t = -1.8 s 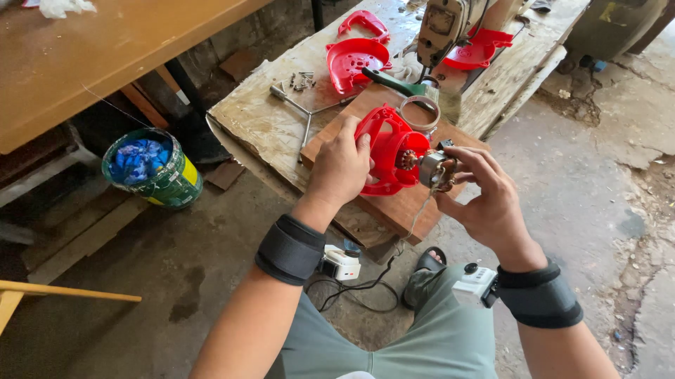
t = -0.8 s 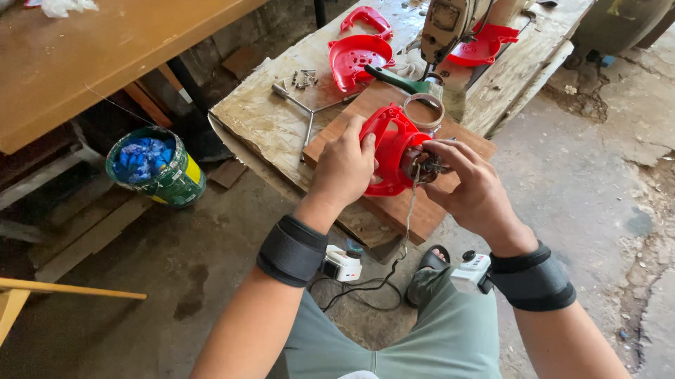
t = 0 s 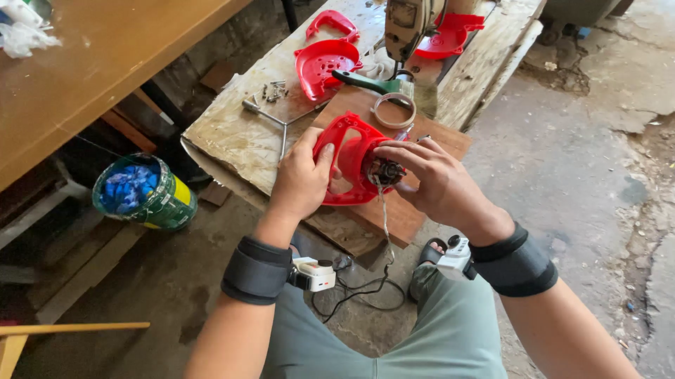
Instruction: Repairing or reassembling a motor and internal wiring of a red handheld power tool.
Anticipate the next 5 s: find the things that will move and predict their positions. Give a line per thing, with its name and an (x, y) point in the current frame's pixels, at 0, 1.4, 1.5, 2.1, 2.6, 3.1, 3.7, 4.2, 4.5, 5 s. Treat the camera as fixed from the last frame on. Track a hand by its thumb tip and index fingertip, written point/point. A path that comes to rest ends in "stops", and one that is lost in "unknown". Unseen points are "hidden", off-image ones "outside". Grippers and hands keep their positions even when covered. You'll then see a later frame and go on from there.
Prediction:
red plastic motor housing with handle: (353, 161) (332, 148) (331, 150) (347, 164) (351, 173) (349, 170) (359, 169) (357, 171) (356, 172) (348, 174)
metal motor stator with copper coils: (384, 168) (372, 163) (371, 165) (372, 160) (374, 163) (374, 163) (376, 156) (377, 155) (375, 157) (375, 151)
black power cord with white wire leads: (387, 267) (372, 247) (372, 249) (380, 269) (379, 265) (377, 272) (380, 265) stops
left hand: (331, 143)/(331, 142) (326, 142)/(328, 137) (325, 142)/(328, 140) (323, 145)/(319, 143) (323, 155)/(323, 153) (323, 156)/(322, 153) (329, 163)/(320, 161) (338, 162)/(329, 160) (341, 163)/(325, 161) (340, 165)/(325, 164)
right hand: (399, 188)/(378, 148) (373, 183)/(374, 148) (373, 183)/(372, 149) (387, 193)/(398, 181) (372, 200)/(372, 194) (358, 218)/(363, 194) (373, 219)/(375, 185) (381, 146)/(389, 141) (382, 144)/(388, 140) (368, 163)/(391, 135)

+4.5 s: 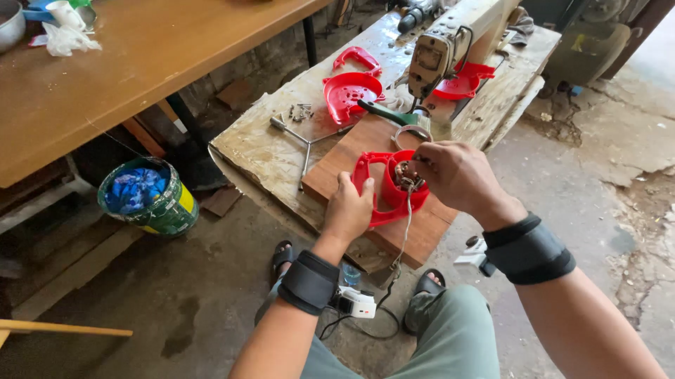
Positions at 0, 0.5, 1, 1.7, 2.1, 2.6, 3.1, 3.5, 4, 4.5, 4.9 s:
metal motor stator with copper coils: (408, 175) (404, 170) (405, 175) (425, 172) (435, 170) (436, 171) (428, 173) (428, 162) (410, 160) (403, 176) (412, 173)
left hand: (370, 179)/(353, 176) (370, 180)/(353, 179) (370, 181)/(352, 178) (375, 183)/(354, 179) (370, 181)/(352, 178) (373, 183)/(354, 180) (387, 190)/(376, 171) (406, 200)/(399, 198) (405, 200)/(396, 196) (405, 205)/(394, 208) (407, 207)/(399, 209)
right hand: (416, 164)/(421, 161) (397, 181)/(420, 158) (393, 181)/(425, 169) (430, 174)/(431, 155) (440, 194)/(438, 151) (443, 191)/(434, 142) (435, 191)/(413, 159) (440, 170)/(412, 149) (427, 161)/(394, 150) (419, 181)/(382, 159) (412, 187)/(406, 161)

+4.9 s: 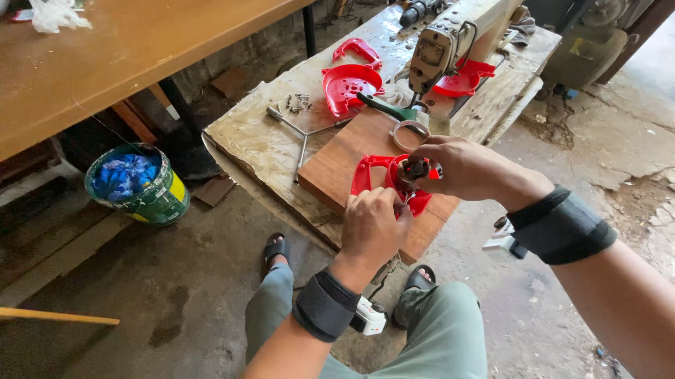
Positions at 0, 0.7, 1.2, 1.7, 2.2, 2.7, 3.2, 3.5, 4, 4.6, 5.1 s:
left hand: (408, 207)/(399, 209) (413, 214)/(408, 205) (413, 219)/(408, 209) (412, 218)/(409, 209) (413, 217)/(408, 208) (411, 220)/(405, 208) (408, 222)/(405, 207) (412, 209)/(403, 184) (412, 200)/(396, 159) (421, 202)/(403, 163) (419, 202)/(402, 164)
right hand: (414, 186)/(407, 160) (417, 189)/(406, 160) (413, 191)/(408, 158) (416, 192)/(405, 161) (416, 194)/(410, 170) (410, 192)/(407, 167) (413, 190)/(411, 166) (416, 196)/(415, 174) (411, 194)/(413, 172) (417, 194)/(419, 175) (423, 184)/(421, 166)

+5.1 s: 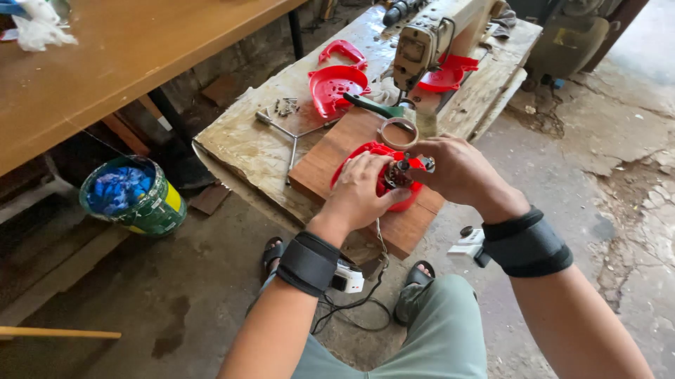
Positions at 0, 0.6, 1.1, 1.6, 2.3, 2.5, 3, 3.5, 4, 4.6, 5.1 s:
red plastic motor housing with handle: (381, 177) (390, 176) (390, 178) (379, 181) (385, 176) (385, 179) (392, 185) (397, 184) (397, 184) (402, 188) (401, 180)
metal motor stator with copper coils: (397, 174) (404, 175) (404, 175) (399, 173) (404, 166) (403, 169) (407, 170) (412, 167) (412, 167) (418, 170) (410, 158)
black power cord with white wire leads: (381, 275) (381, 275) (381, 275) (381, 276) (348, 257) (335, 238) (338, 199) (363, 221) (361, 214) (361, 213) (366, 224)
left hand: (406, 194)/(387, 156) (409, 196)/(397, 147) (413, 201)/(397, 153) (396, 233)/(381, 233) (358, 258)/(360, 252) (345, 237)/(342, 232) (349, 195)/(350, 192) (374, 231)/(375, 217) (377, 221)/(367, 212) (372, 220)/(375, 206) (366, 231)/(367, 198)
right hand: (408, 175)/(406, 157) (430, 159)/(425, 143) (421, 180)/(415, 160) (402, 181)/(410, 157) (412, 169)/(414, 150) (412, 172)/(411, 154) (416, 170)/(414, 153) (434, 177)/(433, 160) (408, 214)/(407, 203) (413, 234)/(400, 221) (424, 229)/(420, 214)

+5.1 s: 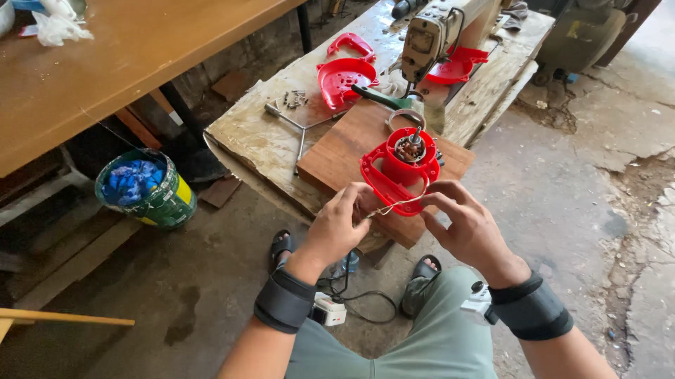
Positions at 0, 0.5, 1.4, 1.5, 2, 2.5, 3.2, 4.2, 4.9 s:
red plastic motor housing with handle: (402, 171) (401, 173) (393, 166) (392, 165) (374, 167) stops
metal motor stator with copper coils: (410, 148) (411, 151) (406, 148) (405, 148) (383, 145) (377, 151) stops
black power cord with white wire leads: (368, 216) (357, 223) (346, 235) (344, 238) (353, 228) (371, 196) stops
left hand: (367, 220)/(368, 188) (358, 230)/(352, 225) (330, 241)/(348, 220) (328, 246)/(349, 221) (350, 233)/(353, 223) (365, 202)/(369, 192) (365, 199)/(368, 188) stops
right hand: (424, 217)/(419, 203) (422, 218)/(426, 197) (371, 207)/(428, 160) (375, 207)/(424, 164) (407, 198)/(404, 161) (434, 185)/(430, 167) (419, 227)/(418, 219) (432, 199)/(428, 186) (416, 214)/(427, 188)

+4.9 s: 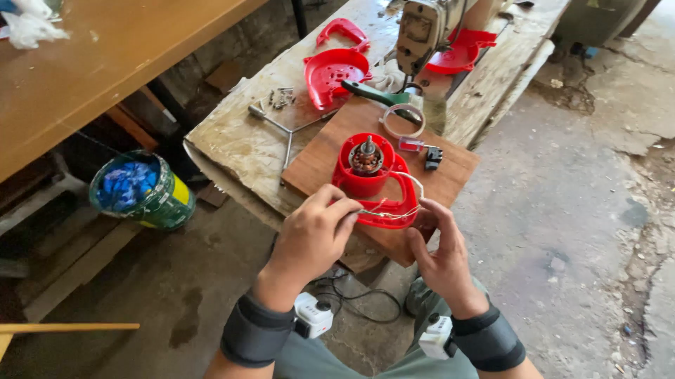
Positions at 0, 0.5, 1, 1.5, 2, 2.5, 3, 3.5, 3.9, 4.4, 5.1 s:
black power cord with white wire leads: (359, 211) (367, 220) (364, 223) (369, 230) (370, 232) (381, 242) (386, 239) (382, 239) (382, 235) (380, 239) (378, 245)
small black trigger switch: (433, 158) (433, 158) (444, 183) (414, 228) (405, 214) (406, 211) (400, 210) stops
left hand: (355, 216)/(357, 209) (369, 222)/(366, 216) (367, 223)/(368, 220) (375, 227)/(376, 219) (380, 230)/(381, 221) (396, 240)/(394, 232) (397, 235)/(397, 234) (394, 233)/(391, 228) (394, 231)/(390, 226) (392, 228)/(387, 224) (393, 229)/(384, 228)
right hand: (411, 228)/(422, 200) (427, 168)/(448, 151) (439, 198)/(433, 171) (413, 242)/(407, 217) (403, 231)/(402, 194) (420, 210)/(407, 203) (418, 204)/(408, 204) (414, 203)/(404, 202) (415, 201)/(407, 199) (413, 202)/(407, 198) (412, 210)/(410, 205)

